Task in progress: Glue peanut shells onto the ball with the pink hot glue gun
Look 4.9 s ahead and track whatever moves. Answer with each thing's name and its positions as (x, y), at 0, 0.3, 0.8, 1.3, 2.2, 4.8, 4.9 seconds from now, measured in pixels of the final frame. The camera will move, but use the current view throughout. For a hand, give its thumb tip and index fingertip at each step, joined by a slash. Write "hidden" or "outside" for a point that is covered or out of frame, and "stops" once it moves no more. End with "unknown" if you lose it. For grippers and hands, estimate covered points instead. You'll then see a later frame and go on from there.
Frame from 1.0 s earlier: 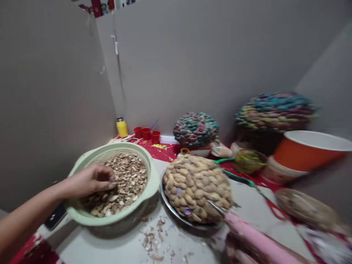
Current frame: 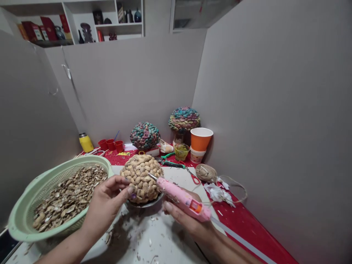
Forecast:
left hand: (133, 188)/(130, 186) (137, 193)/(133, 191) (133, 189)/(134, 190) (130, 191)/(135, 190) (133, 193)/(139, 190) (130, 190)/(134, 187) (133, 189)/(137, 185)
right hand: (165, 203)/(160, 199) (165, 203)/(159, 199) (163, 203)/(167, 207) (165, 201)/(170, 207) (162, 202)/(169, 209) (163, 204)/(156, 199) (163, 205)/(158, 204)

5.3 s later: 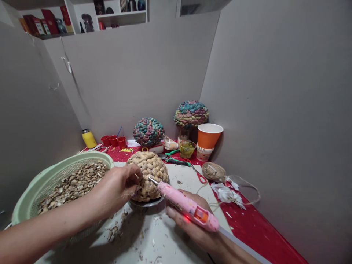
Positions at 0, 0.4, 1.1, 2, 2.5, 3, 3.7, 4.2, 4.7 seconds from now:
pink hot glue gun: (186, 205) (185, 203) (185, 203) (185, 203) hidden hidden (179, 211) (177, 216) (175, 215)
peanut shell piece: (141, 182) (143, 182) hidden (138, 186) (145, 198) (154, 216) (161, 225) (160, 232) (156, 229)
left hand: (134, 189)/(142, 189) (137, 183)/(140, 188) (136, 185)/(139, 191) (136, 187)/(135, 187) (140, 192)/(146, 189) (155, 214)/(153, 210) (160, 223)/(160, 218) (159, 231)/(157, 225) (155, 228)/(154, 221)

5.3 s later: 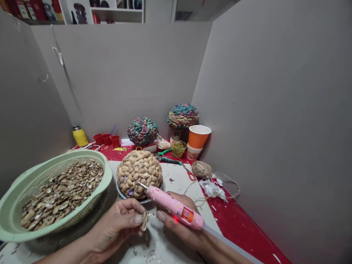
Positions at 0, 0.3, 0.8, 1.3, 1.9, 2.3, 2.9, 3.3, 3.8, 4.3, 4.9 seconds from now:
pink hot glue gun: (173, 206) (175, 199) (171, 238) (168, 237) (167, 237) (167, 235) (166, 235) (166, 235) (166, 237) (165, 238) (164, 240)
peanut shell piece: (145, 221) (130, 213) (129, 215) (128, 214) (129, 214) (129, 214) (128, 212) (128, 210) (127, 208) stops
left hand: (143, 219)/(143, 215) (131, 211)/(130, 208) (130, 212)/(129, 210) (128, 211)/(128, 209) (130, 211)/(127, 210) (129, 210)/(128, 209) (129, 209)/(126, 207) (128, 208)/(126, 205) (127, 207)/(125, 202) (126, 205)/(125, 200) (126, 203)/(125, 198)
right hand: (157, 214)/(168, 217) (162, 207)/(159, 206) (161, 254)/(163, 244) (155, 248)/(162, 243) (154, 247)/(164, 241) (151, 241)/(165, 241) (150, 239)/(164, 241) (151, 242)/(166, 241) (153, 244)/(166, 242) (155, 246)/(164, 244) (153, 247)/(165, 245)

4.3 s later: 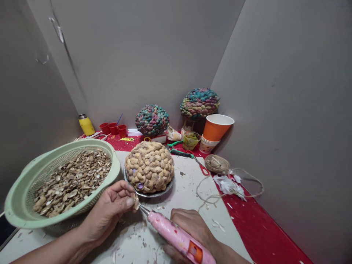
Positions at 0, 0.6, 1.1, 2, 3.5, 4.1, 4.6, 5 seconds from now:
pink hot glue gun: (178, 238) (178, 240) (178, 235) (177, 238) (230, 147) (183, 150) stops
peanut shell piece: (136, 202) (136, 201) (140, 208) (137, 201) (138, 187) (143, 180) (141, 177) (142, 177)
left hand: (135, 200)/(134, 194) (135, 198)/(133, 191) (140, 205)/(137, 197) (137, 199)/(134, 193) (140, 191)/(134, 189) (140, 182)/(140, 182) (141, 180)/(140, 180) (140, 181)/(142, 180)
right hand: (168, 247)/(177, 243) (166, 247)/(178, 244) (164, 232)/(177, 239) (163, 243)/(177, 242) (203, 153)/(198, 164) (170, 156)/(165, 156) (172, 154)/(168, 160) (171, 156)/(169, 161)

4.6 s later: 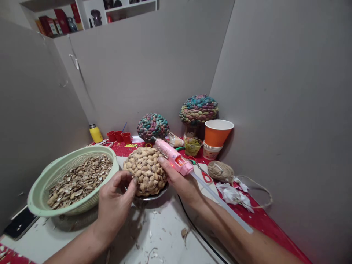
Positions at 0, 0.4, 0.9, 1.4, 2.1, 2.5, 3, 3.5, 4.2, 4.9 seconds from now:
left hand: (134, 181)/(134, 181) (133, 181)/(134, 180) (130, 187)/(134, 181) (131, 177)/(127, 158) (136, 176)/(133, 158) (134, 177)/(135, 160) (138, 181)/(136, 160) (138, 180)/(136, 161) (135, 174)/(135, 160) (138, 179)/(136, 160)
right hand: (161, 158)/(160, 164) (160, 159)/(161, 165) (161, 159)/(161, 163) (158, 161)/(156, 156) (159, 161)/(158, 163) stops

